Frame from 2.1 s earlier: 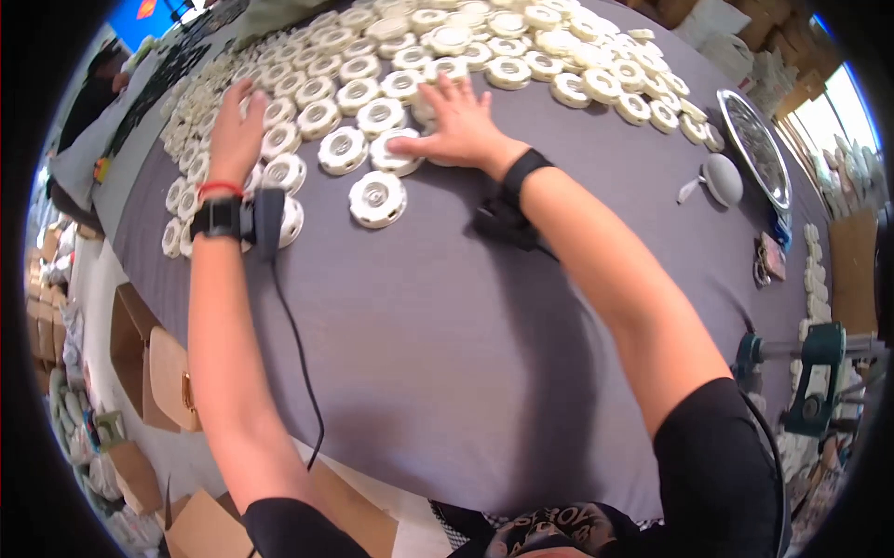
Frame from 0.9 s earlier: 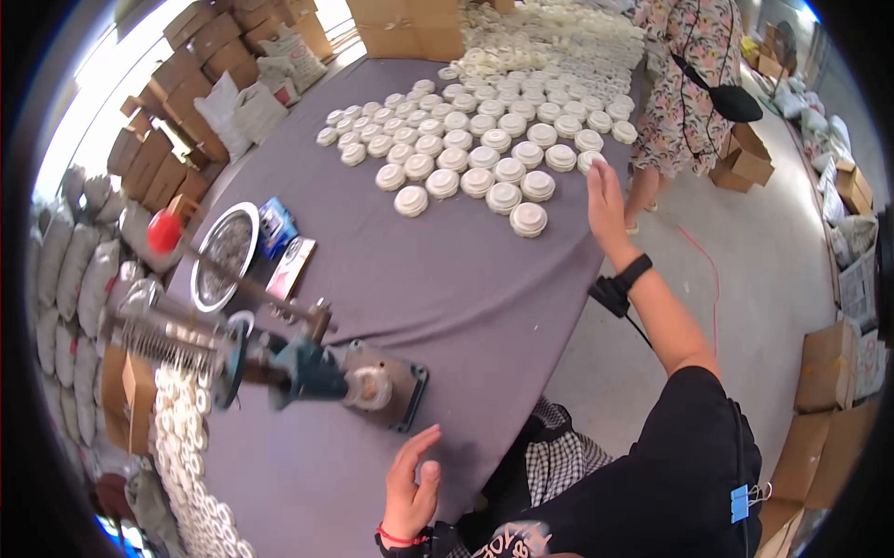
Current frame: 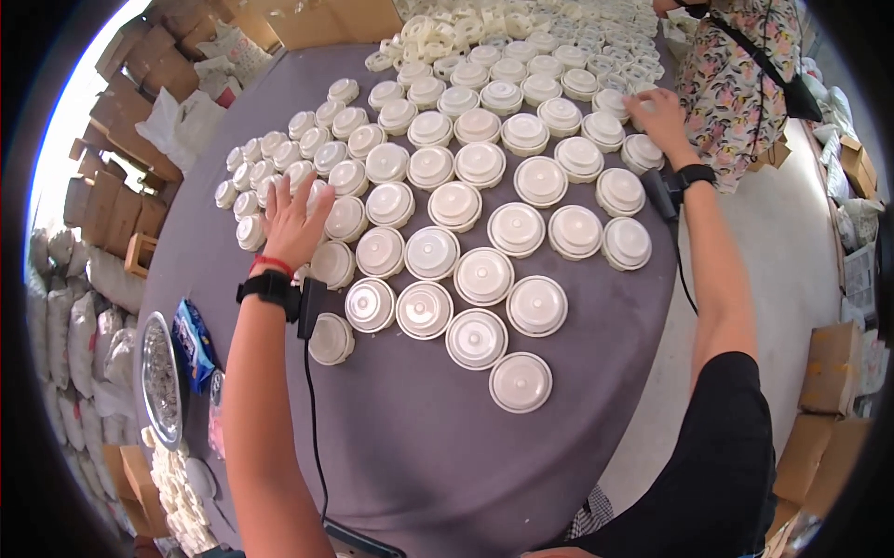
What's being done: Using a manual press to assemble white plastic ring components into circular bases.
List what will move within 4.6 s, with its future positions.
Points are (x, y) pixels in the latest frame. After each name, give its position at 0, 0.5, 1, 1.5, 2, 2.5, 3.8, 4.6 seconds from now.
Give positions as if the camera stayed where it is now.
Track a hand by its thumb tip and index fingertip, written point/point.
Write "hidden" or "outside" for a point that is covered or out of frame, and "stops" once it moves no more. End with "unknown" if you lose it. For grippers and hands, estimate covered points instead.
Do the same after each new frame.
batch of white plastic discs: (482, 230) (483, 244) (458, 321) (433, 403) (425, 423) (425, 421) (431, 385) (435, 369)
left hand: (324, 195)/(307, 177) (355, 199)/(333, 165) (358, 252)/(344, 211) (337, 319)/(303, 273) (227, 249)/(230, 211) outside outside outside
right hand: (621, 102)/(635, 93) (610, 105)/(598, 95) (477, 165)/(466, 151) (365, 250)/(371, 224) (357, 218)/(361, 210) (370, 193)/(362, 200) (398, 196)/(388, 201) (395, 184)/(386, 186)

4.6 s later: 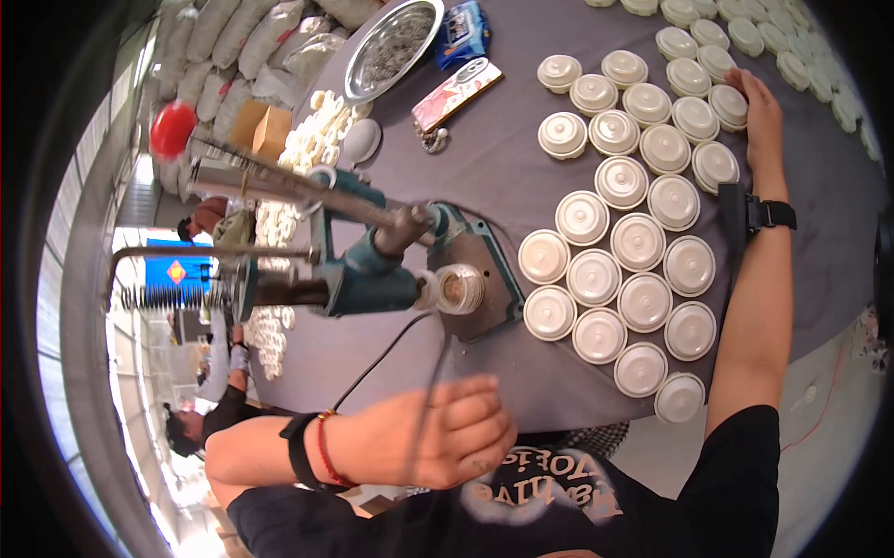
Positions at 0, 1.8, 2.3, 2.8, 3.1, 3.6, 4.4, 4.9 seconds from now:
left hand: (476, 451)/(511, 429) (309, 430)/(298, 423) (316, 416)/(319, 391) outside outside outside outside outside

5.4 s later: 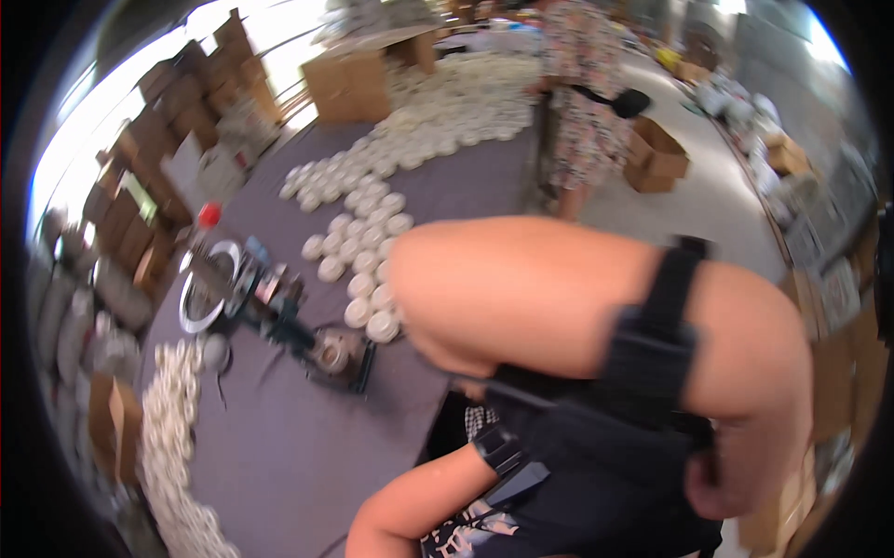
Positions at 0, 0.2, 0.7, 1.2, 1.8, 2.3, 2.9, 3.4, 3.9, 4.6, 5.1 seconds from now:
teal manual lever press: (272, 314) (272, 314) (272, 314) (291, 304) (250, 399) (255, 435) (267, 455) (266, 452) (262, 453) (249, 446) (244, 448)
pink smartphone with bead strap: (239, 316) (239, 316) (239, 316) (239, 316) (239, 316) (239, 316) (275, 275) (272, 275) (246, 288) (248, 328) (248, 328)
batch of white plastic discs: (363, 258) (363, 258) (363, 258) (363, 258) (363, 258) (363, 258) (363, 258) (363, 258) (363, 258) (380, 268) (405, 263)
left hand: (633, 401)/(644, 382) (635, 324)/(638, 313) (508, 380)/(518, 382) (272, 461)/(269, 463) (345, 500)/(321, 497) (328, 442)/(292, 438) (330, 446)/(306, 447) (328, 439)/(308, 444) (332, 443)/(309, 445) (333, 451)/(299, 441) (323, 448)/(296, 443)
right hand: (814, 281)/(799, 291) (656, 210)/(638, 234) (387, 234)/(370, 246) (315, 324)/(309, 310) (280, 417)/(280, 408) (328, 421)/(295, 387) (254, 298)/(270, 272) (279, 272)/(291, 257) (255, 305)/(256, 296) (419, 312)/(394, 259) (462, 314)/(448, 255)

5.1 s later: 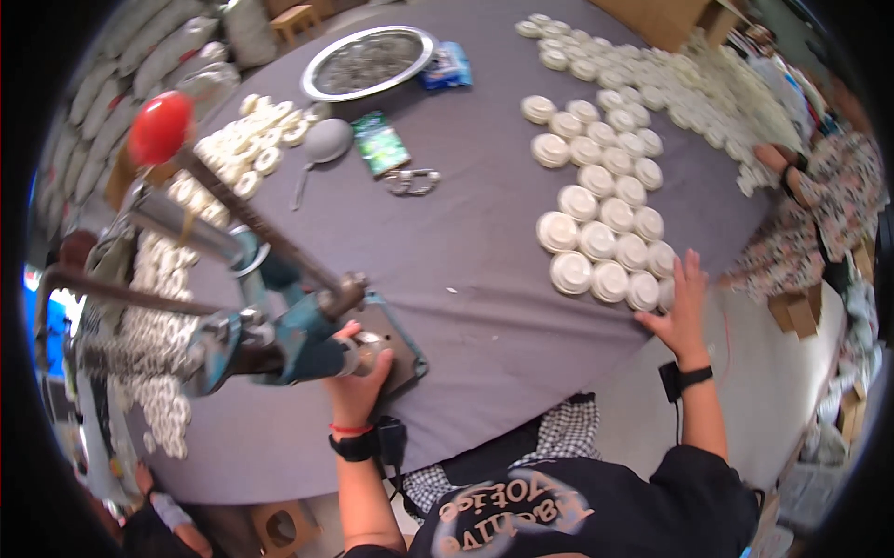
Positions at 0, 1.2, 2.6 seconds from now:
batch of white plastic discs: (609, 209) (535, 219) (535, 219)
white plastic disc: hidden (437, 385) (337, 398)
left hand: (385, 354)/(356, 330) (419, 385)/(359, 354) (406, 368)/(364, 333)
right hand: (630, 316)/(670, 255) (483, 318)/(461, 340) unknown

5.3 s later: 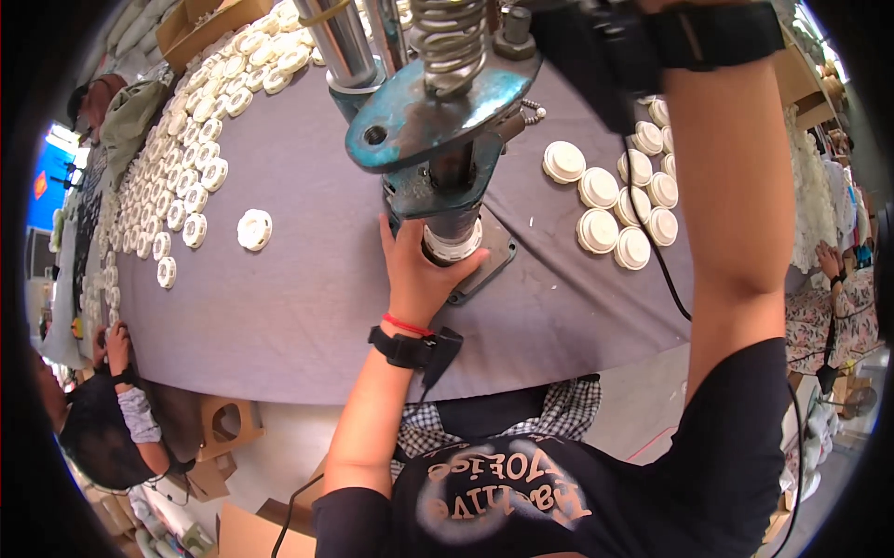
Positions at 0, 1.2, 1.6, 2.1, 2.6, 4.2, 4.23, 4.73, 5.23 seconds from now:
white plastic disc: (453, 244) (253, 229) stops
white plastic disc: (598, 232) (564, 261) (445, 241) (460, 233) (456, 234) (238, 186) stops
white plastic disc: (563, 162) (563, 162) (563, 162) (563, 162) (563, 162) (449, 238) (451, 237) (446, 243) (443, 227)
left hand: (486, 253)/(448, 204) (363, 268)/(318, 232) (479, 251)/(424, 203) (482, 247)/(436, 198) (492, 258)/(436, 199) (480, 251)/(434, 207) (480, 249)/(433, 207) (478, 257)/(437, 209) (475, 234)/(433, 198)

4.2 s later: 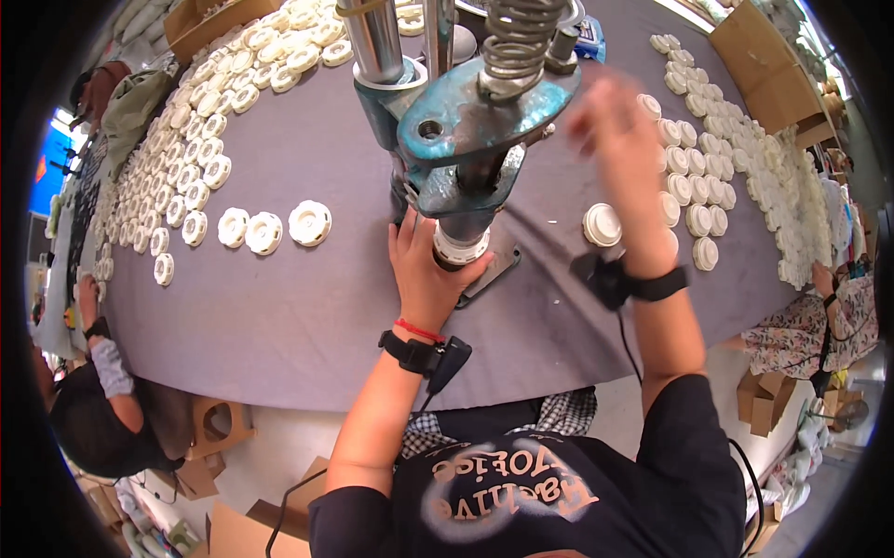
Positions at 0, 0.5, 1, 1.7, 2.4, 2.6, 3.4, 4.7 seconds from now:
white plastic disc: (461, 247) (456, 253) (455, 238) (291, 196) stops
white plastic disc: (602, 225) (602, 225) (602, 225) (545, 262) (464, 236) (462, 235) (471, 245) (278, 234)
white plastic disc: (636, 267) (636, 267) (636, 267) (636, 267) (636, 267) (636, 267) (636, 267) (472, 248)
left hand: (488, 259)/(444, 217) (485, 268)/(448, 218) (484, 245)/(445, 208) (455, 271)/(407, 214) (484, 251)/(449, 211) (488, 253)/(449, 217) (485, 258)/(459, 207) (498, 260)/(451, 210)
right hand: (574, 102)/(562, 116) (673, 295)/(659, 191) (745, 270)/(742, 209) (567, 231)/(525, 237) (714, 12)/outside (690, 27)/outside (788, 251)/(787, 144) outside

